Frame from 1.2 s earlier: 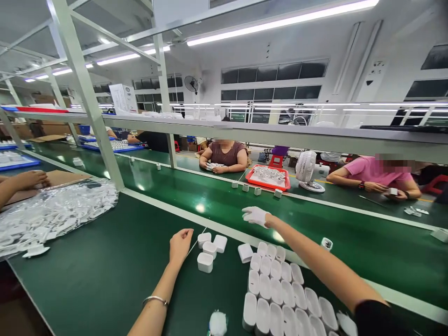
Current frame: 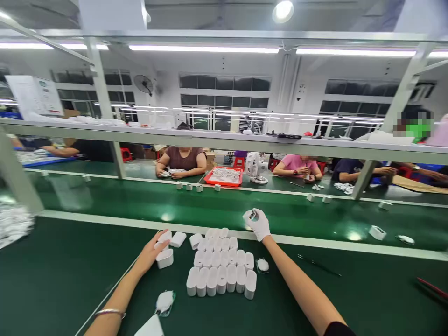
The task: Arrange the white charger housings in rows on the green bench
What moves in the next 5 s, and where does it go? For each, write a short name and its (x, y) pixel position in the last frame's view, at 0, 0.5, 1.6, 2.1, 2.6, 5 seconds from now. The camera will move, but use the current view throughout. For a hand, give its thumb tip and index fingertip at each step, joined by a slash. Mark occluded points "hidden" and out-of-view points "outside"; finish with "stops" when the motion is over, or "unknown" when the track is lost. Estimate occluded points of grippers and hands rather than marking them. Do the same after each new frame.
white housing with circuit inside: (252, 217) (260, 216) (217, 223) stops
white charger housing: (165, 259) (165, 259) (165, 259) (165, 262) (175, 243) hidden
white charger housing: (162, 246) (162, 246) (165, 248) (161, 254) (170, 238) hidden
left hand: (168, 240)/(169, 230) (170, 241)/(172, 231) (169, 242)/(172, 234) (160, 277)/(168, 234) (180, 247)/(167, 233) (196, 250)/(200, 246)
right hand: (248, 217)/(249, 212) (257, 216)/(258, 214) (196, 238)/(196, 235) (180, 245)/(169, 238) unknown

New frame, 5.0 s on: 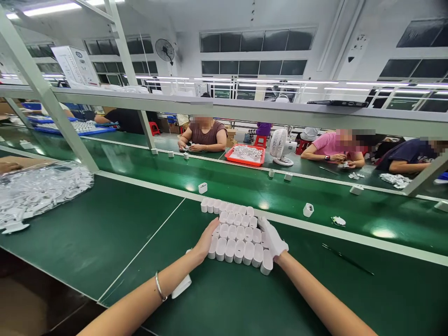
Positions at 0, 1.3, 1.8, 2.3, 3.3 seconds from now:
glossy white charger housing: (181, 287) (181, 287) (181, 287) (181, 287) (179, 301)
cluster of white charger housings: (237, 237) (224, 237) (223, 238) (212, 234) (212, 234)
white charger housing: (267, 262) (267, 262) (256, 265) (244, 267) hidden
left hand: (217, 220)/(221, 217) (201, 217)/(201, 214) (206, 226)/(207, 222) (185, 250)/(185, 235) (174, 316)/(182, 283)

